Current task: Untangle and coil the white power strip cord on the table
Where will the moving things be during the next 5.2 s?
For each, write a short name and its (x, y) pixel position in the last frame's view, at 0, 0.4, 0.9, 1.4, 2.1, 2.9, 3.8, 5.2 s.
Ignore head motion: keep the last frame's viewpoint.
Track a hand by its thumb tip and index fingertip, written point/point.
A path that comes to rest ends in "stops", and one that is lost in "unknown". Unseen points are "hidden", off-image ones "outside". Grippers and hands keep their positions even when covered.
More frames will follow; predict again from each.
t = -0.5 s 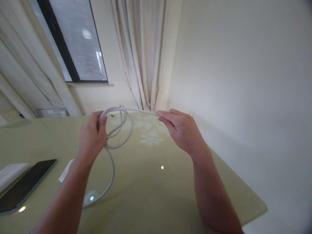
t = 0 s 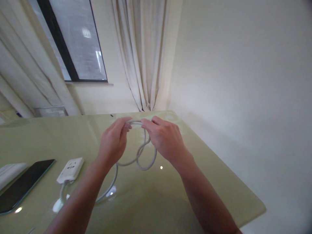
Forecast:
white power strip with cord and plug: (138, 152) (136, 136) (136, 135) (142, 149) (139, 146) (140, 130) (155, 127) (161, 132)
right hand: (145, 126)/(141, 123) (147, 120)/(155, 102) (157, 112)/(162, 105) (142, 128)/(145, 115) (134, 134)/(135, 118) (151, 114)/(157, 110) (177, 102)/(179, 103) (183, 100)/(181, 107)

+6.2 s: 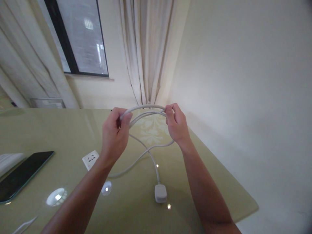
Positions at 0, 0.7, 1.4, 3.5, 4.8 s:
white power strip with cord and plug: (146, 115) (133, 134) (156, 131) (165, 123) (170, 128)
right hand: (167, 105)/(166, 114) (169, 107)/(170, 116) (191, 99)/(192, 115) (194, 101)/(202, 115) (181, 107)/(185, 108)

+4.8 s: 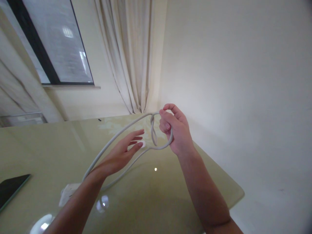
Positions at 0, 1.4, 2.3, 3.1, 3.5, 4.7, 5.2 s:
white power strip with cord and plug: (153, 131) (125, 151) (115, 165) (131, 102) (125, 104) (157, 127) (147, 149)
left hand: (143, 143)/(144, 133) (27, 113)/(27, 116) (84, 133)/(86, 124) (100, 118)/(104, 120) (90, 118)/(101, 111) (91, 133)/(92, 147) unknown
right hand: (160, 110)/(165, 110) (143, 120)/(150, 121) (145, 140)/(149, 136) (167, 102)/(162, 112) (149, 120)/(150, 115) (230, 101)/(222, 118) (221, 104)/(218, 120)

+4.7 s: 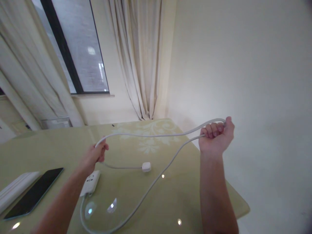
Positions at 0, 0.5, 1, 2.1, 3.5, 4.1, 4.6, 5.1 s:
white power strip with cord and plug: (161, 136) (152, 155) (152, 177) (137, 188) (123, 151) (109, 161) (119, 140) (136, 138)
right hand: (228, 115)/(220, 131) (220, 117)/(217, 132) (201, 153)/(202, 156) (133, 190)/(140, 188) (177, 148)/(180, 152) (163, 195)/(166, 185) (178, 149)/(177, 145) (152, 138)/(156, 136)

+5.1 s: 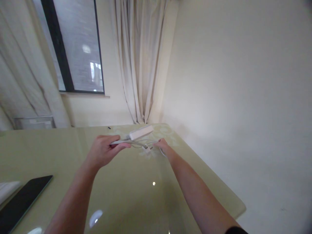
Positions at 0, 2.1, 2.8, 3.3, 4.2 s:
white power strip with cord and plug: (139, 142) (145, 141) (142, 142) (144, 141) (149, 145)
left hand: (130, 142)/(116, 151) (119, 136)/(110, 144) (108, 137)/(108, 136) unknown
right hand: (152, 142)/(156, 140) (199, 114)/(191, 120) (195, 114)/(188, 121) (190, 116)/(183, 124) (163, 123)/(160, 123)

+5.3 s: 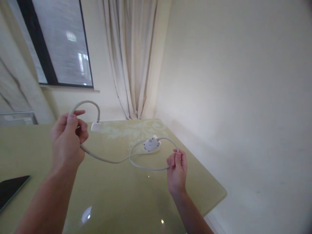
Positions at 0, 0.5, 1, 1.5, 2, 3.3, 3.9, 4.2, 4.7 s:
white power strip with cord and plug: (131, 156) (133, 170) (131, 169) (145, 166) (144, 138) (136, 166) (148, 146) (140, 155) (146, 140)
left hand: (78, 113)/(84, 113) (75, 119)/(86, 115) unknown
right hand: (178, 152)/(174, 152) (184, 183)/(180, 185) (173, 171)/(174, 166) (188, 111)/(185, 114) (153, 123)/(151, 128) (139, 148)/(135, 148) (158, 123)/(155, 123) (143, 133)/(143, 135) (159, 117)/(156, 124)

